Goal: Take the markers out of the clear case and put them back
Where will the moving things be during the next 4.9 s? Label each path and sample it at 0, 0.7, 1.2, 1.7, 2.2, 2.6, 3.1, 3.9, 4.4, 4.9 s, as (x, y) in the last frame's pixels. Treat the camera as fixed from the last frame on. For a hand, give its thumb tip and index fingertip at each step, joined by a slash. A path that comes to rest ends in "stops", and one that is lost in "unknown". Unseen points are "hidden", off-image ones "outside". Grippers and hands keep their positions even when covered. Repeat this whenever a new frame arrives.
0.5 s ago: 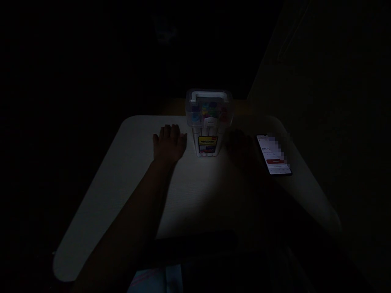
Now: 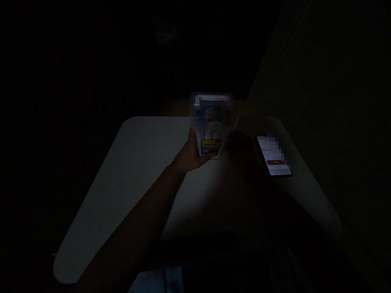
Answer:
right hand: (229, 143)/(232, 133) (217, 127)/(204, 106) (214, 125)/(206, 119) (213, 132)/(205, 120) (210, 141)/(206, 125) (215, 132)/(208, 129) (215, 117)/(209, 98) (225, 60)/(217, 44) (218, 92)/(213, 75) (211, 99)/(203, 99)

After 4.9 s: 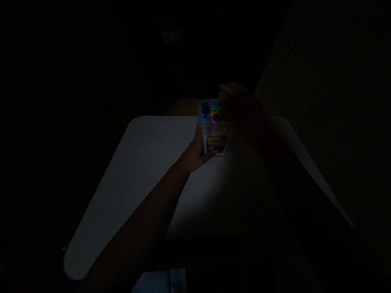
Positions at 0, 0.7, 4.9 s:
clear plastic marker case: (214, 129) (210, 129) (194, 138)
left hand: (219, 155)/(210, 122) (219, 154)/(211, 127) (168, 130)/(171, 128)
right hand: (219, 96)/(210, 97) (189, 126)/(202, 98) (220, 135)/(216, 132)

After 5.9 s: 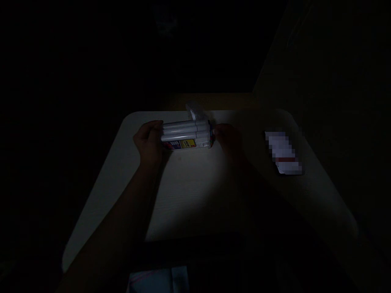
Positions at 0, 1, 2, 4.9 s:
white marker: (197, 132) (230, 130) (245, 130) (249, 127)
right hand: (216, 128)/(214, 129) (241, 128)/(238, 124) (259, 140)/(257, 141) (254, 130)/(250, 124)

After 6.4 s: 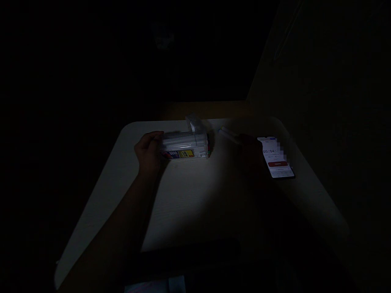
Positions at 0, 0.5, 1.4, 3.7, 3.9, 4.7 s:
white marker: hidden hidden (197, 150) (229, 145) (229, 145) (232, 142)
right hand: (237, 144)/(234, 136) (210, 154)/(204, 146) (214, 151)/(209, 148) (223, 152)/(215, 141) (223, 151)/(216, 141) (224, 147)/(218, 135)

